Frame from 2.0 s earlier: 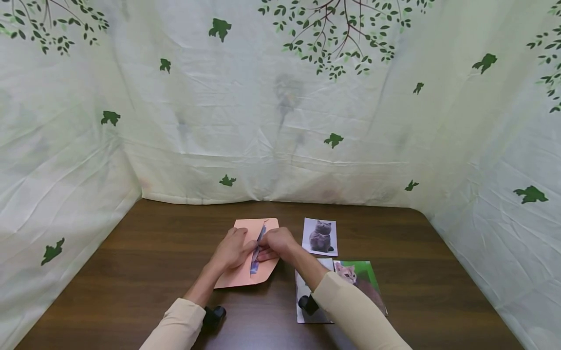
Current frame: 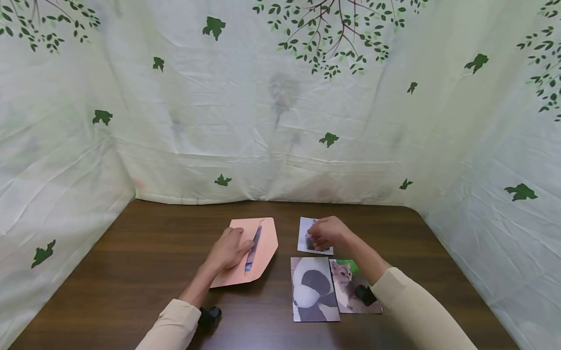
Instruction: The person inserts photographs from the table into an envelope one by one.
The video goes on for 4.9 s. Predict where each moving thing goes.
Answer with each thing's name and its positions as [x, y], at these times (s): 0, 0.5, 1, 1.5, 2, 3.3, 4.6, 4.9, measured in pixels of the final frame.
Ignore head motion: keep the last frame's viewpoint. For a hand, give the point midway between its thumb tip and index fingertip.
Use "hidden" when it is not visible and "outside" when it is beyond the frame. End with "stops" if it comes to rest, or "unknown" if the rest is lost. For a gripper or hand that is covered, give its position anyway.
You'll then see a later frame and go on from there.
right hand: [300, 233] [329, 240] [349, 248] [356, 251] [354, 254] [354, 260] stops

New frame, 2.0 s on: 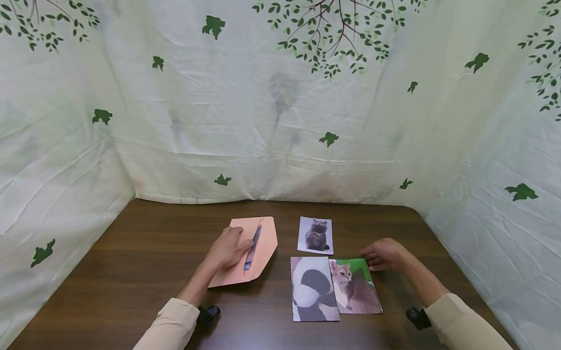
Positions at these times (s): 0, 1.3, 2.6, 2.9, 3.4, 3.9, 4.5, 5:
cat photograph with green background: [355, 285] [355, 289] [351, 284] [350, 285] [353, 283] [355, 276] [350, 262] [337, 251]
right hand: [353, 254] [354, 260] [358, 258] [357, 259] [360, 256] [363, 252] [359, 239] [348, 230]

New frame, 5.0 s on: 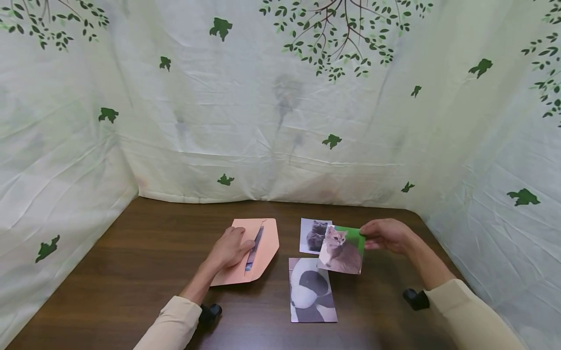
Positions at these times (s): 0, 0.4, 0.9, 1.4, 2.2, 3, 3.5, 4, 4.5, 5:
cat photograph with green background: [342, 250] [331, 245] [315, 242] [298, 239] [281, 243] [272, 247] [266, 251] [263, 251] [261, 252] [256, 253]
right hand: [350, 232] [341, 228] [325, 225] [308, 223] [293, 226] [284, 230] [274, 234] [269, 233] [265, 234] [258, 234]

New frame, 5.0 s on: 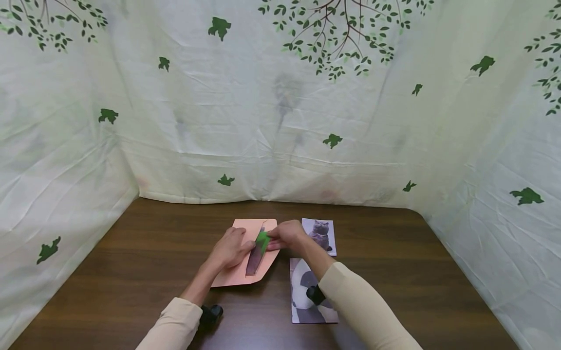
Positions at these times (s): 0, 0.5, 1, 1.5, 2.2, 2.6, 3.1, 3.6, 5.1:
right hand: [258, 235] [254, 234] [252, 239] [252, 240] [252, 239] [252, 237] [252, 237] [264, 234] [321, 253]

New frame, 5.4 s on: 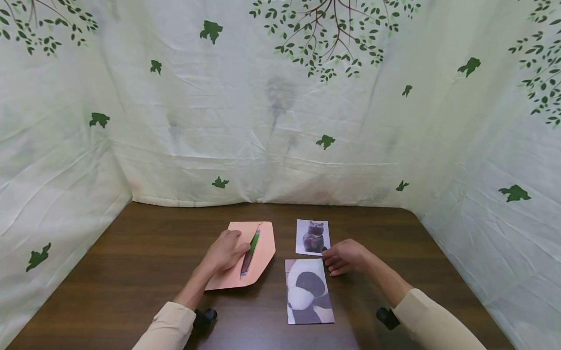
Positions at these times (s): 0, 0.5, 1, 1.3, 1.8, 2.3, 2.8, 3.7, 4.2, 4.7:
black and white panda photograph: [309, 291] [308, 290] [308, 289] [308, 288] [308, 287] [307, 280] [307, 270] [294, 243] [285, 243] [273, 244]
right hand: [314, 257] [313, 261] [312, 263] [312, 259] [312, 257] [312, 249] [312, 240] [306, 222] [299, 222] [290, 224]

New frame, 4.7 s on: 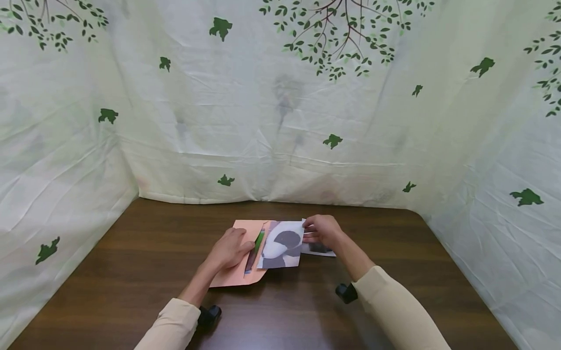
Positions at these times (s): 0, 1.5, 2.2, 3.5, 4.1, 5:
black and white panda photograph: [281, 244] [262, 251] [257, 252] stops
right hand: [295, 223] [268, 233] [261, 233] stops

